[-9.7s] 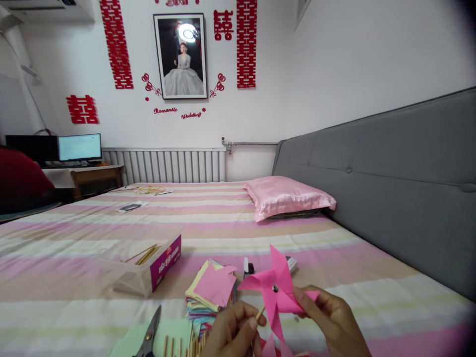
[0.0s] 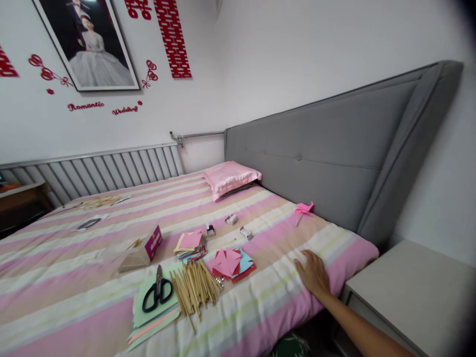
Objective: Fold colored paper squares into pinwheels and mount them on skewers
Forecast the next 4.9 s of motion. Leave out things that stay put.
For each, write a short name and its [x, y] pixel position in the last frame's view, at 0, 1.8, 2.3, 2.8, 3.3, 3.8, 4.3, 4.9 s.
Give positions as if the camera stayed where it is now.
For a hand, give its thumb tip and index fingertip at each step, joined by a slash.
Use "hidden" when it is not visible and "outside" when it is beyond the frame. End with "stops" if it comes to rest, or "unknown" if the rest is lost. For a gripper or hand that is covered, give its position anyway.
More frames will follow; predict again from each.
pink paper square with diagonal cuts: [227, 261] [227, 268] [229, 269] [217, 247] [212, 244] [204, 245] [206, 245] [214, 248]

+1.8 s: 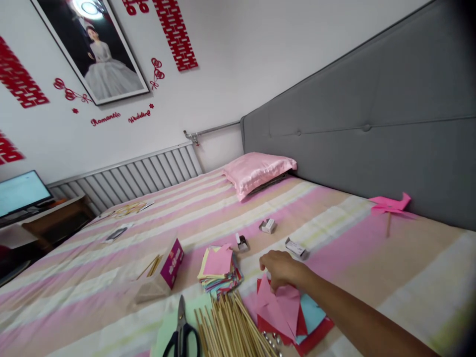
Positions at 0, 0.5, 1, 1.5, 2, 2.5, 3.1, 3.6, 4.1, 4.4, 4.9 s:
pink paper square with diagonal cuts: [278, 306] [281, 308] [258, 274] [251, 272] [237, 271] [241, 272] [254, 276] [249, 274] [249, 274] [251, 274] [242, 271]
right hand: [265, 277]/[262, 270] [262, 286]/[259, 280] [265, 251]/[261, 255] [254, 250]/[255, 252] [256, 249]/[256, 246] [252, 273]/[247, 270] [253, 272]/[255, 272] [252, 249]/[251, 246] [250, 263]/[252, 266] [249, 263]/[252, 265] [250, 261]/[251, 259]

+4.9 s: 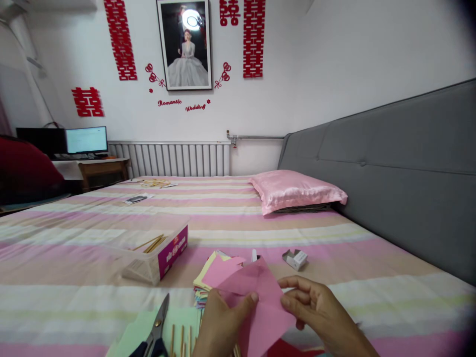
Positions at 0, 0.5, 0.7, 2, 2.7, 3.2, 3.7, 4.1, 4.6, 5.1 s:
pink paper square with diagonal cuts: [257, 300] [240, 283] [252, 291] [266, 308] [268, 310] [269, 311] [268, 305] [273, 305] stops
left hand: [260, 291]/[259, 284] [243, 275]/[242, 269] [254, 282]/[253, 272] [264, 299]/[269, 306] [270, 308]/[267, 308] [274, 308]/[272, 305] [270, 299]/[266, 294] [278, 304]/[274, 303] [273, 305]/[273, 291] [274, 304]/[272, 287]
right hand: [278, 293]/[274, 289] [274, 313]/[266, 293] [270, 321]/[262, 313] [276, 311]/[288, 321] [273, 310]/[289, 324] [274, 308]/[288, 322] [278, 299]/[278, 278] [281, 290]/[289, 254] [285, 285]/[283, 263] [287, 282]/[286, 263]

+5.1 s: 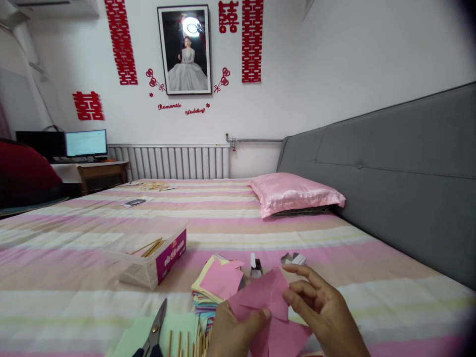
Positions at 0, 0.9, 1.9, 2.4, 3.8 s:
pink paper square with diagonal cuts: [269, 311] [253, 298] [263, 298] [267, 301] [275, 314]
left hand: [272, 308]/[269, 291] [255, 290]/[254, 272] [266, 297]/[264, 305] [269, 300]/[267, 303] [273, 309]/[281, 323]

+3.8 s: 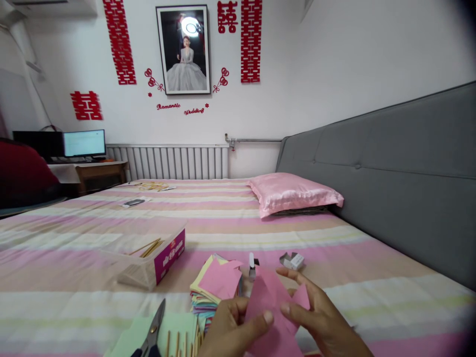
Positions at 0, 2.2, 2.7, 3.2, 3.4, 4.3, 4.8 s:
pink paper square with diagonal cuts: [272, 313] [265, 310] [240, 292] [249, 294] [252, 295] [259, 295] [262, 297]
right hand: [284, 301]/[278, 269] [276, 304]/[276, 291] unknown

